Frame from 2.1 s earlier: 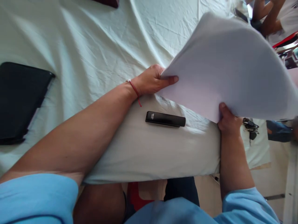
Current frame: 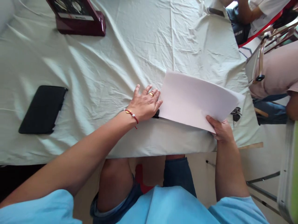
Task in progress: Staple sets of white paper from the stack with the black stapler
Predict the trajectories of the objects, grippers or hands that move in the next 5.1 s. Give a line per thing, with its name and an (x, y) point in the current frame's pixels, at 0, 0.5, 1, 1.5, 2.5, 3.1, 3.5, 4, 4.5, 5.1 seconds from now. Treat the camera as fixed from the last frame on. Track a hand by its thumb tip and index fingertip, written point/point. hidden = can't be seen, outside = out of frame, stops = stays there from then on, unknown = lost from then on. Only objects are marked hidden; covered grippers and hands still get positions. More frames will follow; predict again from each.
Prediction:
stack of white paper: (196, 101) (190, 103) (195, 93) (183, 75) (180, 77) (181, 74) (181, 73) (180, 71) (182, 70) (190, 63)
black stapler: (156, 114) (151, 112) (155, 121) (149, 122) stops
left hand: (161, 100)/(160, 91) (151, 101)/(149, 99) (155, 109)/(153, 117) (152, 92)/(152, 93) (151, 107)/(149, 106) (150, 101)/(146, 105) (147, 94)/(145, 97) (146, 91)/(143, 98) (147, 89)/(145, 101) (147, 100)/(147, 96)
right hand: (206, 116)/(209, 114) (207, 115)/(207, 113) (212, 106)/(217, 104) (202, 94)/(206, 91) (203, 92)/(207, 90) (205, 90)/(208, 89) (205, 91)/(208, 89) (206, 91)/(209, 90) (207, 90)/(209, 90) (207, 92)/(211, 91)

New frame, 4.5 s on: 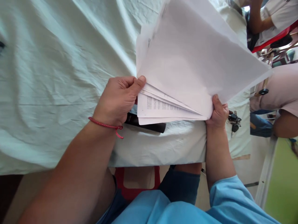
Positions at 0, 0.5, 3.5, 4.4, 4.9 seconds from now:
stack of white paper: (196, 62) (209, 55) (196, 70) (199, 76) (196, 78)
black stapler: (145, 127) (145, 127) (145, 127) (122, 96) (120, 96)
left hand: (145, 77)/(141, 93) (143, 92)/(144, 86) (142, 93)/(143, 93) (115, 103)/(132, 92) (121, 102)/(129, 91)
right hand: (216, 93)/(215, 94) (215, 97)/(218, 96) (205, 101)/(213, 97) stops

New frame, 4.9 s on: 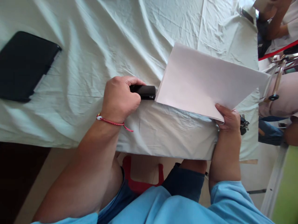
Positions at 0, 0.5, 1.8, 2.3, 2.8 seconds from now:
stack of white paper: (206, 81) (201, 84) (213, 68) (205, 78) (205, 77)
black stapler: (141, 92) (148, 95) (161, 124) stops
left hand: (141, 98)/(147, 89) (145, 98)/(156, 95) (161, 89)/(158, 83) (165, 94)/(159, 97) (160, 82)/(154, 95)
right hand: (214, 104)/(221, 102) (212, 105)/(218, 102) (222, 101)/(229, 98) (221, 98)/(225, 97) (223, 98)/(226, 97)

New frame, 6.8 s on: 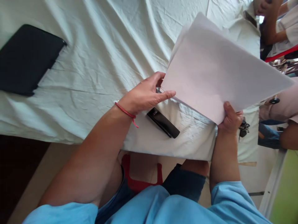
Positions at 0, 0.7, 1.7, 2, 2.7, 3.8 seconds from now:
stack of white paper: (219, 70) (227, 87) (229, 92) (233, 91) (230, 90) (217, 74)
black stapler: (163, 123) (163, 123) (163, 123) (163, 123) (163, 123) (164, 113)
right hand: (226, 102)/(232, 100) (223, 107)/(229, 103) (222, 108)/(232, 102) (219, 109)/(229, 103) (214, 106)/(222, 104) (217, 102)/(224, 100)

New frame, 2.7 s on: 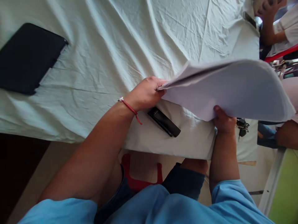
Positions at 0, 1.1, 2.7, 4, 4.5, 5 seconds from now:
stack of white paper: (230, 90) (218, 74) hidden (214, 70) (220, 66) (221, 65)
black stapler: (164, 122) (165, 113) (158, 93) (161, 106) stops
left hand: (165, 92)/(162, 96) (157, 112)/(169, 111) (163, 94)/(166, 92) (170, 85)/(163, 92) (173, 91)/(166, 93) (175, 82)/(164, 90)

